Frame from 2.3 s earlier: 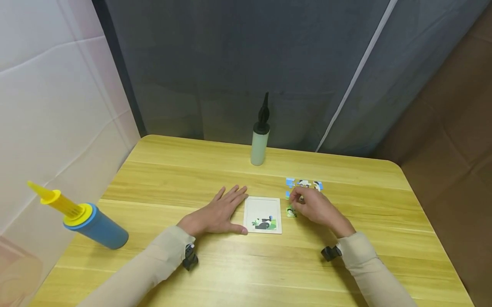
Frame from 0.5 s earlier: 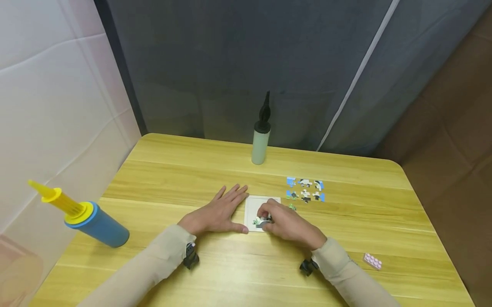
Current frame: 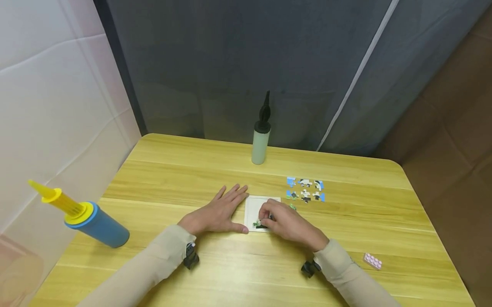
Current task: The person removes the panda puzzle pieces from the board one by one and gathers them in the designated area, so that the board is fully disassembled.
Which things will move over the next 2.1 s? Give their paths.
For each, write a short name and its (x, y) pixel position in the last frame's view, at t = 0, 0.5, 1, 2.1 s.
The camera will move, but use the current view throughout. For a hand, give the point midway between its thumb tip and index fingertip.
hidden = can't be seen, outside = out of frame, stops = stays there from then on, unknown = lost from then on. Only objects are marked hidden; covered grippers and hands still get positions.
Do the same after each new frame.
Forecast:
black and white panda puzzle edge piece: (261, 223) (262, 223) (278, 216) (308, 212)
right hand: (250, 219) (252, 220) (270, 213) (299, 208)

